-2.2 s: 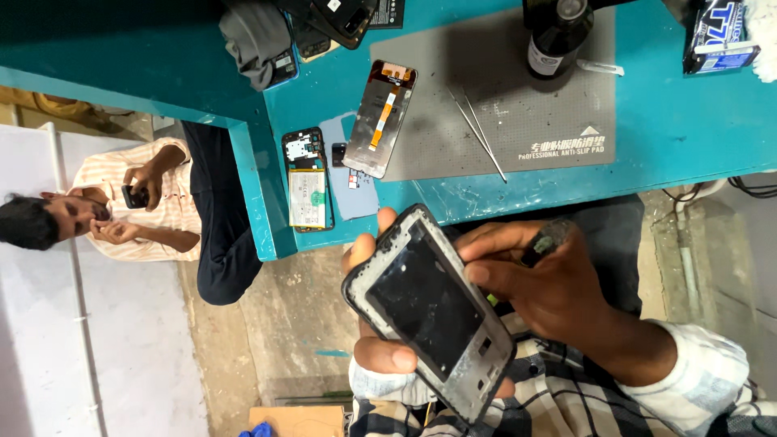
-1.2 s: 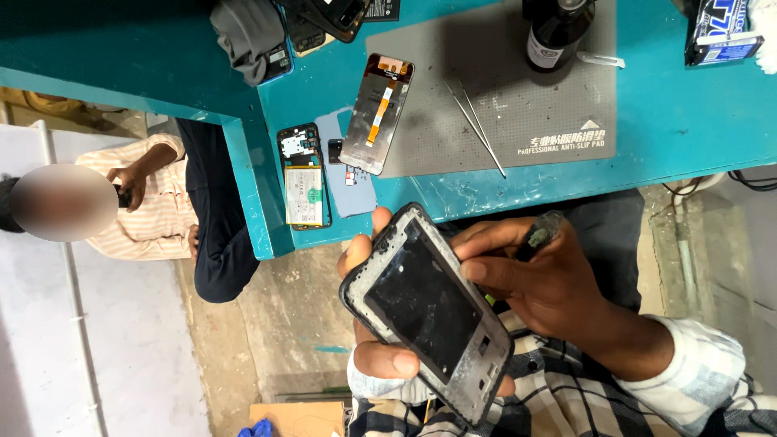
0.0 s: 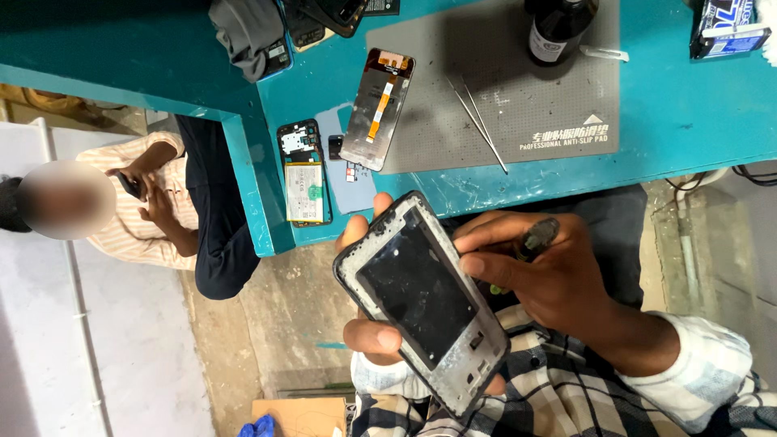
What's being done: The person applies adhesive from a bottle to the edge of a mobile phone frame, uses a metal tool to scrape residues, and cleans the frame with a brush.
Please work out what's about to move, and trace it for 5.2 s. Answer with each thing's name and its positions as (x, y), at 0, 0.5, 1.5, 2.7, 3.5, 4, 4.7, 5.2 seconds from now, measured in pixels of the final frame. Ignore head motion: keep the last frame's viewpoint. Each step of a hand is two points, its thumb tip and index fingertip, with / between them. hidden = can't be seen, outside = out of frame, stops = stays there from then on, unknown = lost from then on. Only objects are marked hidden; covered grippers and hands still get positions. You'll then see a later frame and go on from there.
silver and black phone frame: (421, 303) (419, 303) (420, 299) (420, 297) (433, 286) (438, 290) (430, 274) (421, 229)
green and black toothbrush: (517, 259) (515, 258) (514, 256) (517, 259) (540, 249) (622, 123) (633, 94) (637, 94)
left hand: (389, 331)/(353, 217) (387, 327)/(353, 217) (388, 322)/(360, 211) (380, 307)/(369, 199) (386, 257)/(420, 170) (398, 252)/(454, 179) (408, 216)/(471, 163) (416, 185)/(429, 156)
right hand: (475, 265)/(464, 248) (471, 266)/(460, 246) (471, 262)/(464, 245) (475, 263)/(472, 244) (497, 253)/(495, 230) (546, 137)/(566, 84) (565, 113)/(586, 81) (465, 229)/(448, 217)

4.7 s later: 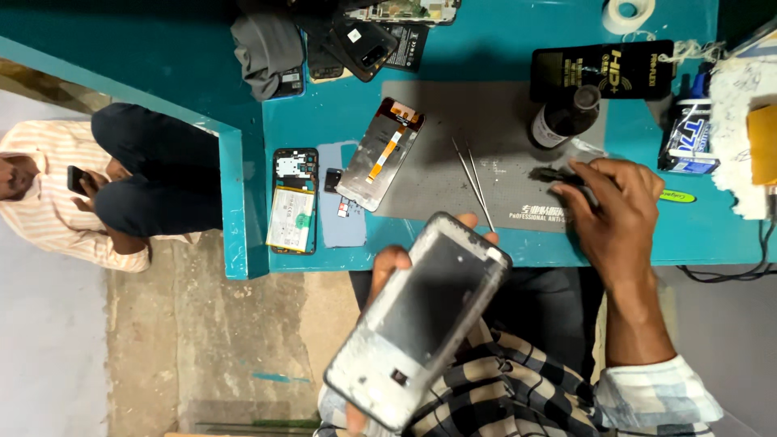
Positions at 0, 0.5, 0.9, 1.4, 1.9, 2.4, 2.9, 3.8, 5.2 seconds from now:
silver and black phone frame: (419, 318) (411, 271) (402, 266) (401, 275) (401, 243) (395, 224) (365, 301) (367, 310) (368, 312)
dark brown bottle: (563, 118) (563, 118) (563, 118) (563, 118) (563, 118) (563, 118) (545, 164) (549, 196) (540, 205)
left hand: (408, 258)/(471, 219) (415, 228)/(429, 203) (422, 194)/(469, 202) (400, 209)/(455, 198) (430, 319)/(332, 210) (426, 262)/(336, 214) (380, 360)/(295, 274) (365, 379)/(278, 278) (391, 371)/(276, 297)
right hand: (553, 190)/(575, 167) (461, 280)/(449, 267) (450, 287)/(445, 271) (444, 303)/(438, 285) (439, 265)/(442, 259) (539, 170)/(633, 134) (542, 195)/(547, 153) (530, 212)/(511, 218) (533, 216)/(511, 217)

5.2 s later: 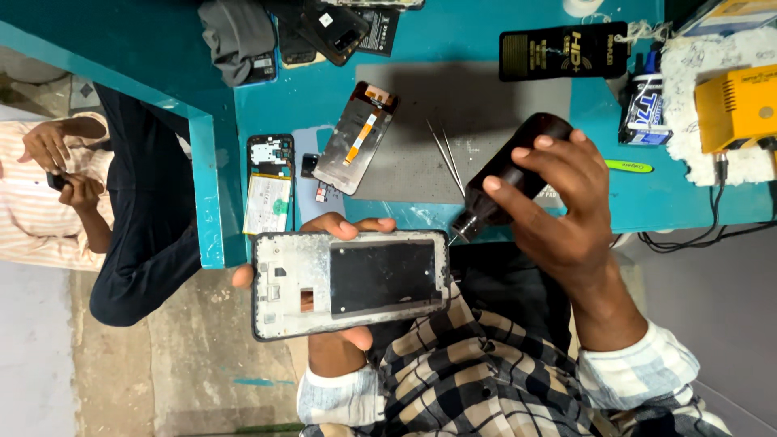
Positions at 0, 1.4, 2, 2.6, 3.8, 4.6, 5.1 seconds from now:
silver and black phone frame: (351, 283) (378, 198) (395, 184) (398, 183) (373, 198) stops
dark brown bottle: (515, 172) (496, 76) stops
metal tweezers: (448, 159) (447, 148) (498, 166) (496, 199) (464, 210) (456, 209) (457, 200)
left hand: (376, 341)/(255, 269) (419, 234)/(345, 195) (426, 223)/(376, 167) (424, 225)/(385, 163) (409, 234)/(380, 168) (409, 233)/(385, 169) (408, 231)/(379, 166)
right hand: (509, 187)/(488, 185) (452, 182)/(466, 169) (477, 167)/(482, 151) (472, 199)/(471, 173) (440, 211)/(445, 181) (435, 210)/(438, 180) (438, 199)/(435, 180)

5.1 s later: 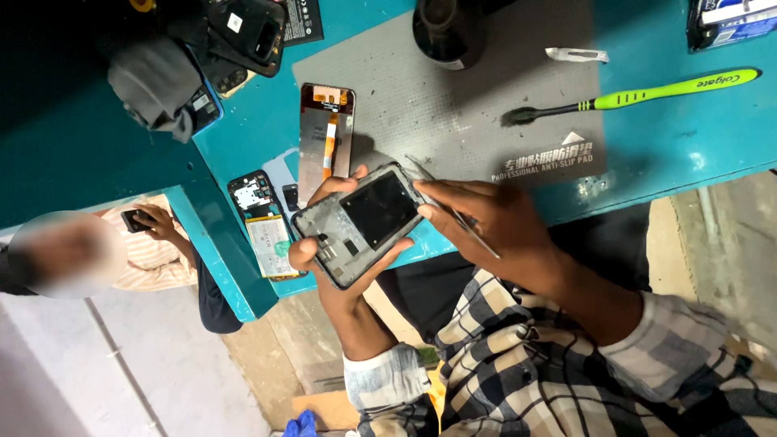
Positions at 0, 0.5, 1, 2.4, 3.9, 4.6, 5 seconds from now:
left hand: (410, 248)/(357, 183) (412, 248)/(361, 186) (412, 248)/(359, 183) (411, 245)/(356, 184) (417, 239)/(320, 233) (416, 234)/(320, 224) (418, 235)/(318, 226)
right hand: (430, 210)/(422, 184) (439, 214)/(435, 180) (436, 213)/(433, 178) (441, 208)/(430, 176) (431, 199)/(425, 168) stops

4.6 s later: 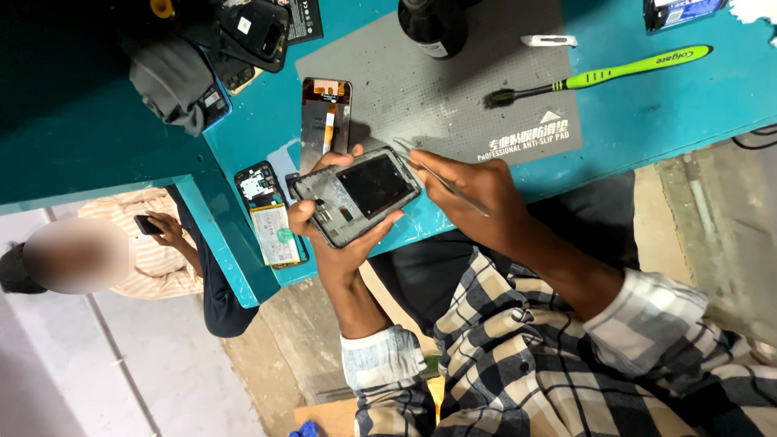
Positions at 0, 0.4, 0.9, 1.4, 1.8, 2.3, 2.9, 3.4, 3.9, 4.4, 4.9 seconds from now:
silver and black phone frame: (357, 197) (356, 194) (365, 193) (360, 194) (361, 195) (375, 190) (370, 188) (364, 185) (363, 190) stops
metal tweezers: (441, 178) (435, 176) (445, 185) (449, 177) (448, 178) (450, 181) (449, 176) (434, 166) (435, 165) (444, 166) (445, 158)
left hand: (406, 212)/(314, 192) (408, 212)/(312, 194) (413, 211)/(326, 185) (409, 215)/(320, 190) (411, 214)/(321, 191) (420, 210)/(349, 175) (416, 214)/(337, 179) (411, 214)/(329, 182) (410, 215)/(329, 184) (414, 215)/(336, 186) (417, 211)/(338, 184)

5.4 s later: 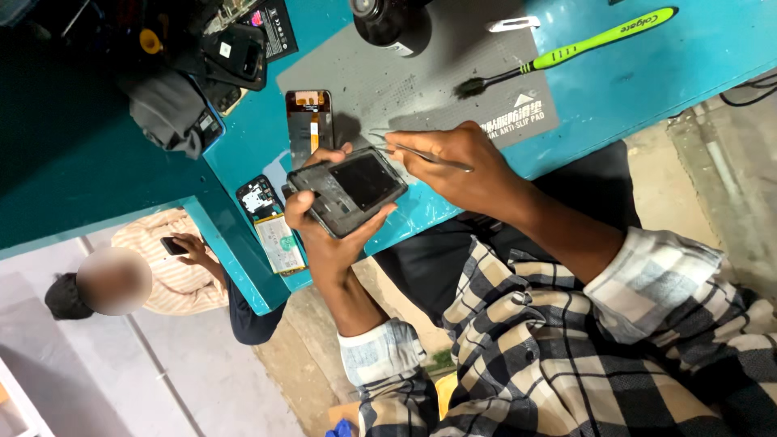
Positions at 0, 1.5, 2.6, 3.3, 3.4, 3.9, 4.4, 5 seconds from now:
silver and black phone frame: (347, 191) (341, 191) (341, 188) (339, 184) (334, 188) (312, 198) (268, 236) (245, 243)
green and black toothbrush: (565, 53) (565, 53) (565, 53) (565, 53) (565, 53) (565, 53) (551, 86) (457, 153)
metal tweezers: (419, 152) (413, 150) (416, 150) (396, 147) (411, 179) (390, 139) stops
left hand: (400, 207)/(312, 188) (395, 207)/(301, 188) (395, 202)/(303, 186) (392, 198)/(301, 180) (386, 201)/(291, 185) (362, 216)/(239, 196) (268, 282)/(256, 192) (238, 302)/(234, 200)
right hand: (402, 160)/(389, 137) (400, 155)/(384, 135) (400, 156)/(388, 134) (403, 156)/(383, 130) (404, 172)/(378, 146) (424, 117)/(389, 91) (496, 96)/(499, 91) (419, 181)/(404, 183)

